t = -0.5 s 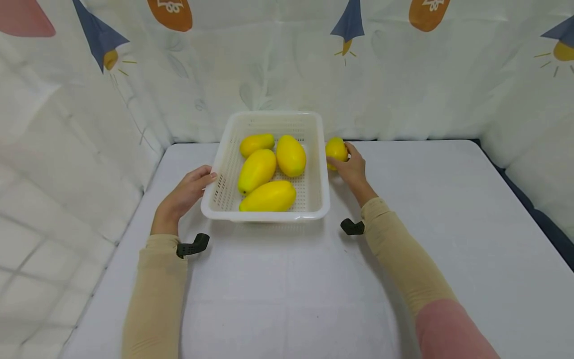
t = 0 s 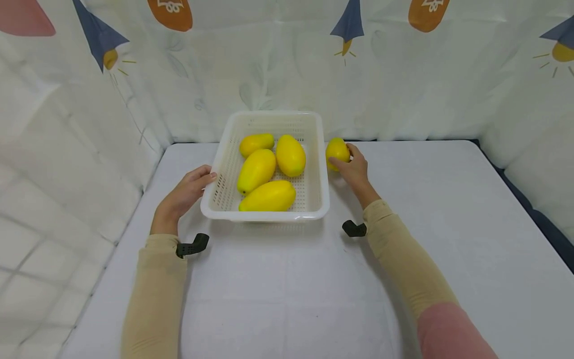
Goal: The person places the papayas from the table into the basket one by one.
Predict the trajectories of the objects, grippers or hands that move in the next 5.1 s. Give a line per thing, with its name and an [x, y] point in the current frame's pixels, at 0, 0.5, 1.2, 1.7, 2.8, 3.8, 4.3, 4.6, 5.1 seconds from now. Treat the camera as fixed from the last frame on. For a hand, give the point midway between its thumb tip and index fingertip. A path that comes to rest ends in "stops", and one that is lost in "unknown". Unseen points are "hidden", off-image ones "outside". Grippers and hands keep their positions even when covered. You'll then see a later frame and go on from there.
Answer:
yellow papaya: [337, 154] [339, 154] [340, 151] [341, 150] [340, 147] [333, 145] [328, 145] [325, 146] [318, 151]
right hand: [332, 150] [333, 149] [335, 147] [335, 146] [336, 142] [330, 141] [326, 142] [322, 144] [314, 150]

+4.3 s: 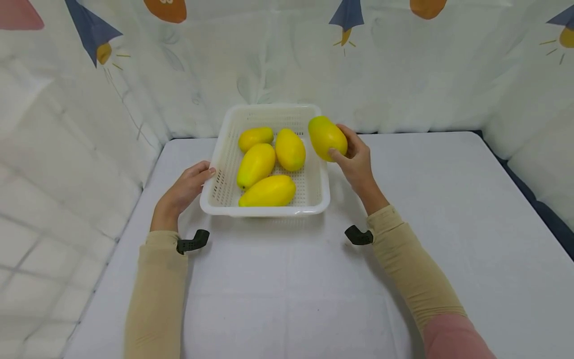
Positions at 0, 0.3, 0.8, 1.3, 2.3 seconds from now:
yellow papaya: [327, 139] [325, 140] [317, 145] [311, 151] [298, 178]
right hand: [325, 135] [322, 138] [313, 144] [306, 149] [304, 151]

